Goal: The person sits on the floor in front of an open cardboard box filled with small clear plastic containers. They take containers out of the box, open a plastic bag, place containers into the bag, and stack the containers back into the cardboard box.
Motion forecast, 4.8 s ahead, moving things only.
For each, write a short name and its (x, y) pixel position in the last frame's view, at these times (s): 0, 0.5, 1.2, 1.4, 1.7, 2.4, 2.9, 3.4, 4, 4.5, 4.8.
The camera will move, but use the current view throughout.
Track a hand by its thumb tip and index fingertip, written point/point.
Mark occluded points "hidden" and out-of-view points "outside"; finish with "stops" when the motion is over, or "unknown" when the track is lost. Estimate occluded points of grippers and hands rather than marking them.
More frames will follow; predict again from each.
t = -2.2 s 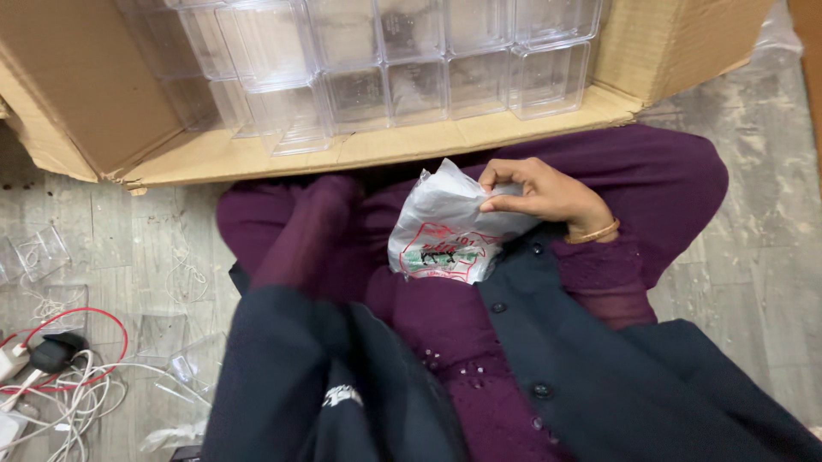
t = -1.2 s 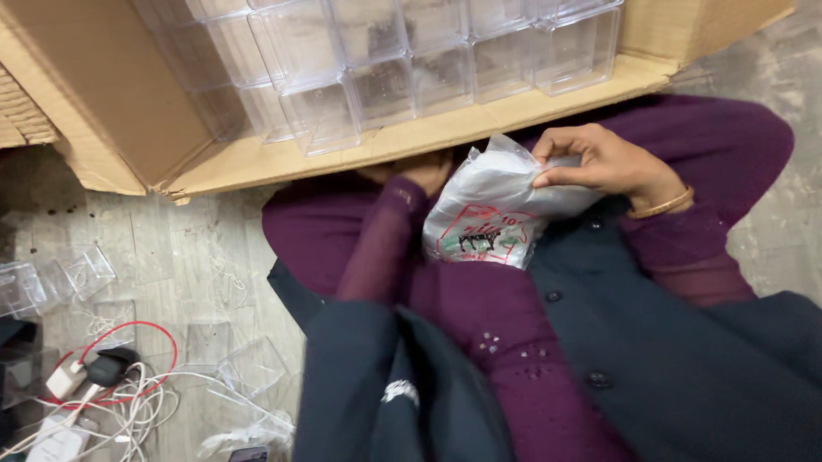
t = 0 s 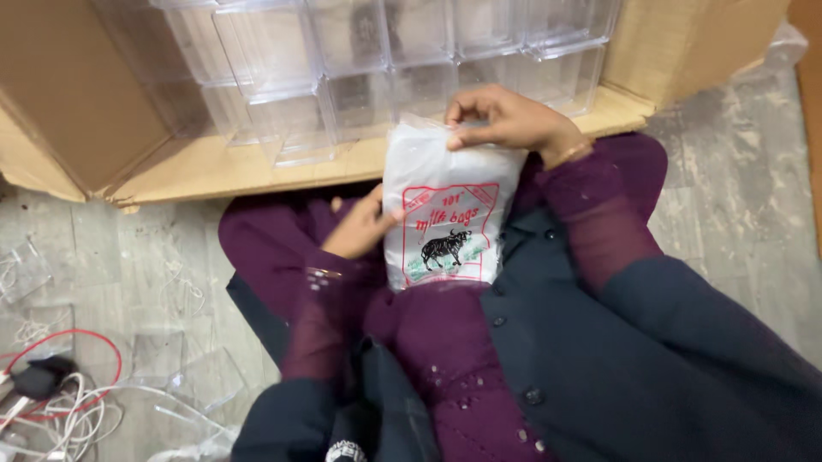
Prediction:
clear plastic container: (569, 19) (569, 19) (569, 19) (569, 19) (569, 19) (530, 30) (459, 39) (462, 29) stops
clear plastic container: (272, 51) (272, 51) (272, 51) (272, 51) (272, 51) (307, 45) (385, 38) (391, 20) stops
thin translucent plastic bag: hidden hidden hidden hidden hidden hidden hidden (465, 145) (466, 90) (509, 89) (459, 156)
left hand: (403, 203)/(405, 178) (406, 203)/(409, 197) (388, 121)/(387, 116) (385, 130)/(380, 120) (406, 144)/(371, 101) (320, 96)/(283, 76) (369, 106)/(346, 67) (421, 156)/(420, 131) (421, 148)/(427, 130) (387, 72)/(460, 118) (449, 138)/(456, 133)
right hand: (456, 149)/(455, 135) (455, 94)/(446, 79) (448, 103)/(461, 118) (446, 99)/(450, 111) (511, 79)/(509, 70) (527, 69)/(565, 29) (484, 96)/(496, 59) (499, 97)/(489, 89) (506, 36)/(510, 36) (452, 202)/(437, 193) (410, 248)/(400, 241)

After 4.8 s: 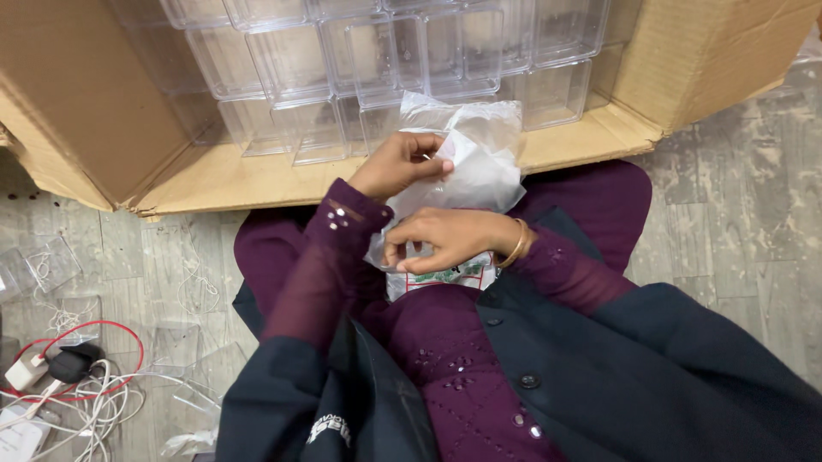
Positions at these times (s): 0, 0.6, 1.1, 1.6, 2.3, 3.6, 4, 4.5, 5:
clear plastic container: (462, 54) (462, 54) (462, 54) (467, 49) (479, 125) hidden hidden hidden hidden
thin translucent plastic bag: (456, 180) (446, 197) (445, 181) (465, 130) (482, 144) hidden hidden hidden hidden
thin translucent plastic bag: hidden hidden hidden hidden (454, 213) (505, 196) (488, 184) (451, 182) (403, 118)
left hand: (448, 160)/(455, 153) (433, 124)/(432, 122) (408, 101)/(419, 117) (416, 57)/(418, 15) (437, 86)/(439, 77) (504, 125)/(513, 128) (478, 116)/(483, 117) (402, 108)/(409, 125) (347, 36)/(344, 24)
right hand: (403, 271)/(394, 262) (465, 129)/(466, 128) (473, 119)/(476, 136) (517, 28)/outside (509, 86)/(500, 89) (668, 129)/(665, 112) (516, 130)/(508, 122) (505, 111)/(495, 140) (437, 21)/(419, 3)

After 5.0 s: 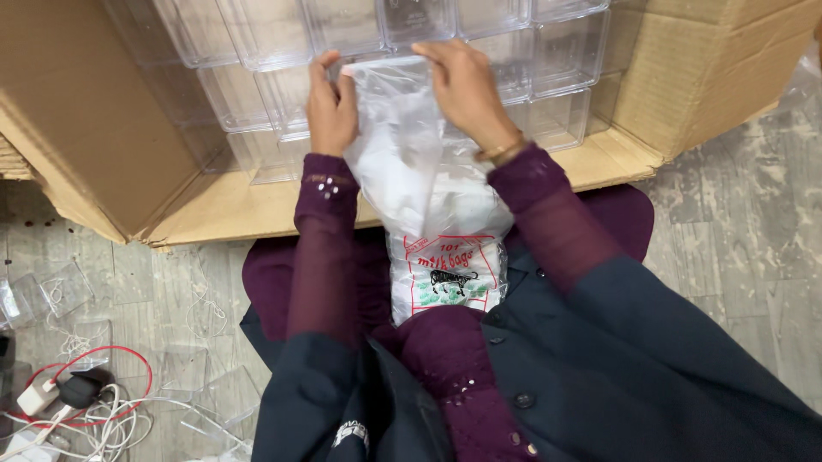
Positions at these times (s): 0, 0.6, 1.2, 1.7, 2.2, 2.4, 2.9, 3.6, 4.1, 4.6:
clear plastic container: (388, 96) (489, 141) (687, 240) hidden hidden hidden hidden hidden hidden hidden
clear plastic container: (463, 141) (463, 141) (463, 141) (463, 141) (463, 141) (463, 141) (463, 141) (463, 141) (463, 141) (497, 168)
thin translucent plastic bag: (405, 148) (483, 153) (683, 237) hidden hidden hidden hidden hidden hidden hidden
thin translucent plastic bag: hidden hidden (473, 164) (487, 177) (448, 189) (451, 223) (449, 238) (464, 224) (469, 210) (490, 192)
left hand: (350, 72)/(347, 60) (451, 84)/(448, 85) (448, 162)/(445, 136) (461, 166)/(462, 157) (411, 163)/(450, 187) (450, 175)/(460, 172) (436, 189)/(450, 173) (448, 149)/(443, 161) (433, 148)/(428, 157) (457, 144)/(462, 127)
right hand: (436, 57)/(419, 40) (533, 94)/(493, 118) (734, 230)/(733, 232) (552, 172)/(567, 127) (487, 226)/(475, 209) (434, 296)/(412, 280) (470, 178)/(469, 163) (487, 160)/(478, 153) (551, 142)/(537, 148) (554, 145)/(546, 128)

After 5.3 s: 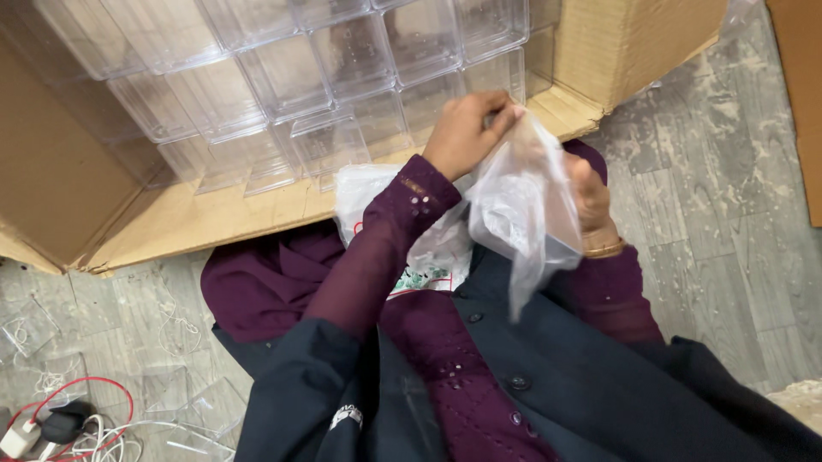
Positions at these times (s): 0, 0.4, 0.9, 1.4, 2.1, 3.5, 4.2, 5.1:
clear plastic container: (527, 216) (641, 149) (653, 128) (670, 97) (670, 97) hidden hidden hidden
clear plastic container: (329, 144) (329, 144) (329, 144) (329, 144) (331, 148) (691, 124) hidden hidden
thin translucent plastic bag: (523, 205) (635, 149) (649, 128) (670, 97) (670, 97) hidden hidden hidden
thin translucent plastic bag: (443, 231) (473, 201) (492, 213) (446, 201) (372, 183) (684, 123) hidden hidden
left hand: (518, 115)/(507, 118) (483, 115)/(477, 105) (477, 131)/(490, 118) (429, 128)/(441, 133) (294, 142)/(284, 142) (293, 132)/(294, 123) (197, 113)/(190, 98) (168, 23)/(126, 29)
right hand: (584, 165)/(523, 150) (689, 147)/(666, 143) (669, 85)/(671, 68) (467, 139)/(451, 140) (367, 115)/(351, 106) (738, 148)/(729, 127) outside outside

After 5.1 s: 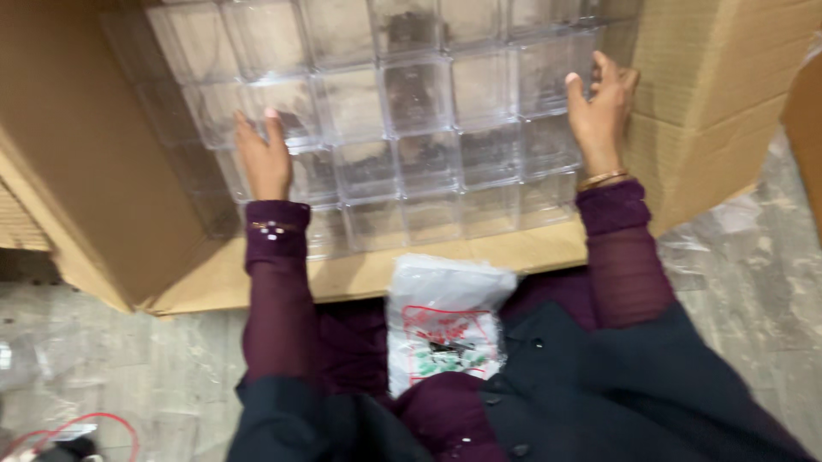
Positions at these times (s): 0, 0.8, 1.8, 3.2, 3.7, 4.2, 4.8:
clear plastic container: hidden hidden hidden (314, 238) (358, 191) (375, 220) (294, 207)
clear plastic container: hidden hidden hidden (589, 62) (496, 152) (492, 165) (514, 150)
left hand: (271, 111)/(233, 108) (301, 116)/(246, 105) (276, 122)/(221, 99) (296, 243)/(258, 219) (329, 210)/(323, 167) (351, 222)/(331, 190) (263, 208)/(230, 176)
right hand: (572, 78)/(600, 49) (565, 80)/(586, 56) (578, 85)/(592, 59) (570, 51)/(630, 22) (515, 166)/(502, 142) (480, 186)/(474, 164) (531, 147)/(539, 121)

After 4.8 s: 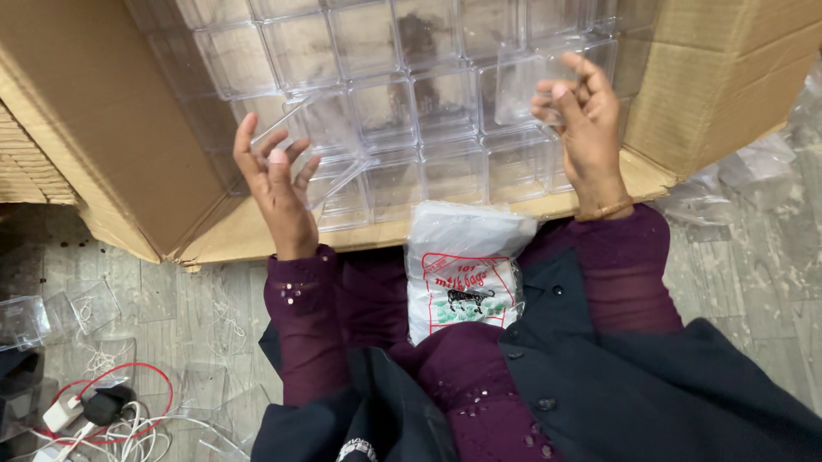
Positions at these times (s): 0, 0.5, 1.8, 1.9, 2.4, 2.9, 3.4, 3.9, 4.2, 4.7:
clear plastic container: (315, 151) (398, 167) (421, 186) (421, 187) (449, 205) (289, 194) (296, 191) (334, 199) stops
clear plastic container: (537, 90) (446, 163) (463, 186) (463, 187) (493, 211) (616, 169) (611, 172) (606, 170) (609, 174) (609, 180)
left hand: (284, 151)/(249, 120) (373, 162)/(379, 128) (407, 165)/(425, 150) (410, 166)/(429, 153) (425, 185)/(453, 170) (264, 180)/(251, 169) (316, 198)/(265, 171) (307, 206)/(292, 182) (179, 92)/(132, 82) (216, 59)/(199, 62)
right hand: (556, 85)/(564, 58) (428, 221)/(417, 119) (445, 246)/(445, 137) (443, 250)/(447, 139) (470, 262)/(488, 152) (559, 197)/(670, 162) (605, 184)/(649, 159) (683, 138)/(673, 112) (680, 150)/(667, 126) (678, 171)/(677, 144)

